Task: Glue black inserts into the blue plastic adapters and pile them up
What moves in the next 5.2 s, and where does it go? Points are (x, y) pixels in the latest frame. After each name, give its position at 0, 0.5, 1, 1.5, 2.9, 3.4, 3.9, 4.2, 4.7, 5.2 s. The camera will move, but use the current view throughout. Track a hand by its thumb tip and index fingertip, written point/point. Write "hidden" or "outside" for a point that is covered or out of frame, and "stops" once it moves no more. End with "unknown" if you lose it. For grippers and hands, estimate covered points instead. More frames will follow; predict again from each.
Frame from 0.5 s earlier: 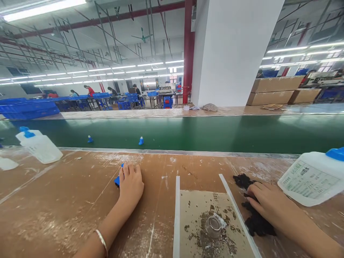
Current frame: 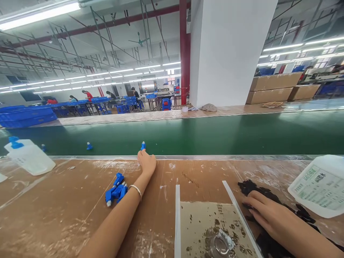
blue plastic adapter: (143, 146) (147, 143) (172, 161) (185, 200) (185, 203) (217, 253) outside outside outside (174, 205)
black plastic insert: hidden hidden hidden hidden (227, 242) (247, 244) outside outside outside hidden
left hand: (153, 152)/(147, 148) (150, 142)/(147, 142) (177, 160)/(176, 161) (191, 201)/(190, 200) (193, 205)/(190, 205) (224, 257)/(229, 248) outside outside (218, 253)/(232, 252) (186, 193)/(181, 203)
right hand: (253, 205)/(243, 209) (253, 219)/(232, 212) (253, 214)/(247, 218) (248, 212)/(245, 218) (232, 247)/(223, 240) (261, 251)/(245, 233) outside/(243, 257) outside outside (291, 180)/(287, 182)

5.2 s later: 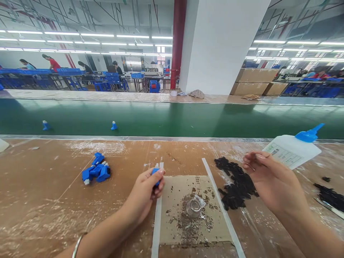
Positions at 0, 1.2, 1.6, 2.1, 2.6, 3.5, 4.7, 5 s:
blue plastic adapter: (156, 177) (107, 157) stops
blue plastic adapter: (114, 126) (114, 126) (135, 113) (167, 130) (168, 192) (170, 194) (188, 224) (188, 229)
black plastic insert: hidden hidden hidden hidden hidden (205, 193) (203, 212) (198, 222)
left hand: (168, 168)/(163, 177) (135, 130)/(130, 127) (134, 122)/(130, 121) (156, 143)/(151, 139) (160, 188)/(168, 188) (162, 188)/(174, 187) (176, 218)/(188, 197) (180, 224)/(186, 197)
right hand: (256, 153)/(252, 155) (219, 167)/(215, 168) (218, 175)/(214, 176) (218, 175)/(213, 177) (219, 175)/(215, 177) (207, 196)/(195, 187) (206, 216)/(196, 194) (203, 228)/(191, 205)

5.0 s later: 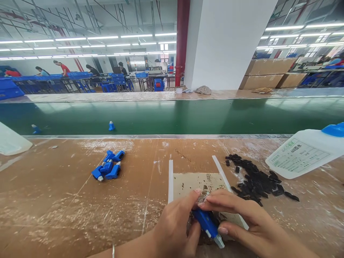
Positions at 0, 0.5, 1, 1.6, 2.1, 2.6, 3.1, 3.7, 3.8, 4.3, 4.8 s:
blue plastic adapter: (208, 225) (206, 223) (203, 216) (205, 220) (203, 219) (123, 170) (102, 154) stops
blue plastic adapter: (111, 126) (111, 126) (111, 126) (111, 126) (111, 126) (111, 126) (111, 126) (154, 116) (160, 117) (202, 182) (191, 189)
black plastic insert: (214, 219) (211, 219) (204, 211) hidden hidden hidden hidden hidden hidden hidden hidden
black plastic insert: hidden hidden hidden hidden hidden hidden hidden (230, 166) (227, 168) (226, 173) (224, 179)
left hand: (193, 220)/(200, 193) (194, 219)/(203, 197) (190, 214)/(199, 198) (193, 214)/(207, 211) (191, 215)/(201, 217) (124, 168)/(124, 168) (138, 143)/(135, 138) (151, 122)/(148, 121) (155, 125)/(152, 124) (168, 183)/(182, 178) (172, 185)/(184, 183)
right hand: (219, 225)/(206, 202) (216, 227)/(203, 206) (216, 217)/(203, 216) (212, 223)/(203, 212) (214, 224)/(201, 215) (238, 166)/(230, 166) (237, 165)/(228, 167) (232, 166)/(225, 166) (230, 167)/(222, 168) (227, 169)/(220, 171) (223, 179)/(214, 176)

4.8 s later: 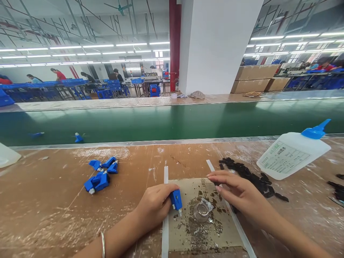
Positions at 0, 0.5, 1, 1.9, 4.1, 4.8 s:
blue plastic adapter: (177, 200) (176, 199) (185, 215) (200, 238) (192, 242) outside
black plastic insert: (217, 184) (208, 208) (209, 209) (207, 232) hidden outside
left hand: (167, 193)/(179, 190) (171, 193)/(180, 193) (178, 205)/(187, 207) (189, 227)/(191, 240) (177, 220)/(190, 216) (181, 222)/(189, 217)
right hand: (216, 185)/(208, 181) (215, 206)/(198, 199) (216, 207)/(198, 199) (210, 237)/(197, 213) unknown

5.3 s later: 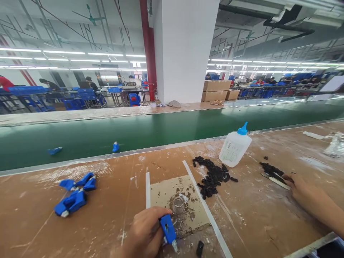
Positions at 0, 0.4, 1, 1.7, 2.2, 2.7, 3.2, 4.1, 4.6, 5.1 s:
blue plastic adapter: (169, 230) (168, 233) (167, 237) (167, 236) (167, 236) (167, 236) (168, 236) (168, 236) (167, 237) (165, 240)
cotton swab: (282, 178) (246, 195) (169, 233) (170, 233) (170, 232) (173, 233) (177, 226) (179, 220) (171, 217) (164, 222)
left hand: (160, 221)/(169, 215) (160, 222)/(172, 218) (158, 224)/(171, 220) (157, 223)/(171, 218) (158, 223)/(171, 219) (158, 224)/(173, 220) (160, 224)/(172, 219) (160, 224)/(173, 221) (162, 225)/(171, 221) (161, 227)/(170, 221)

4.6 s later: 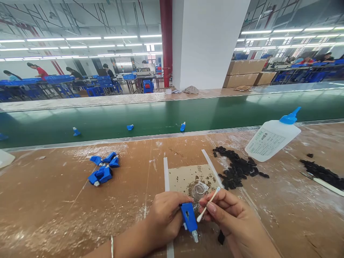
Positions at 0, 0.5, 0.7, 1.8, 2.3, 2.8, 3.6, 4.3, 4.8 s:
blue plastic adapter: (190, 218) (189, 221) (188, 222) (189, 220) (172, 198) (168, 194) (162, 188) (165, 203) (165, 210)
blue plastic adapter: (183, 127) (183, 127) (183, 127) (183, 127) (183, 127) (184, 118) (154, 154) (146, 163) (146, 163)
blue plastic adapter: (130, 127) (130, 127) (130, 127) (130, 127) (130, 127) (130, 127) (144, 145) (145, 153) (145, 153)
cotton swab: (209, 204) (200, 208) (201, 209) (247, 199) hidden hidden hidden hidden (303, 201)
left hand: (184, 206)/(194, 204) (183, 207)/(194, 204) (184, 209)/(194, 206) (182, 207)/(194, 205) (167, 191)/(175, 186) unknown
right hand: (207, 202)/(206, 202) (202, 205)/(201, 205) (203, 205)/(203, 208) (241, 194)/(244, 195) (233, 151)/(232, 148) (182, 122)/(182, 120) (147, 152)/(147, 149) (163, 195)/(162, 193) (168, 214)/(168, 201)

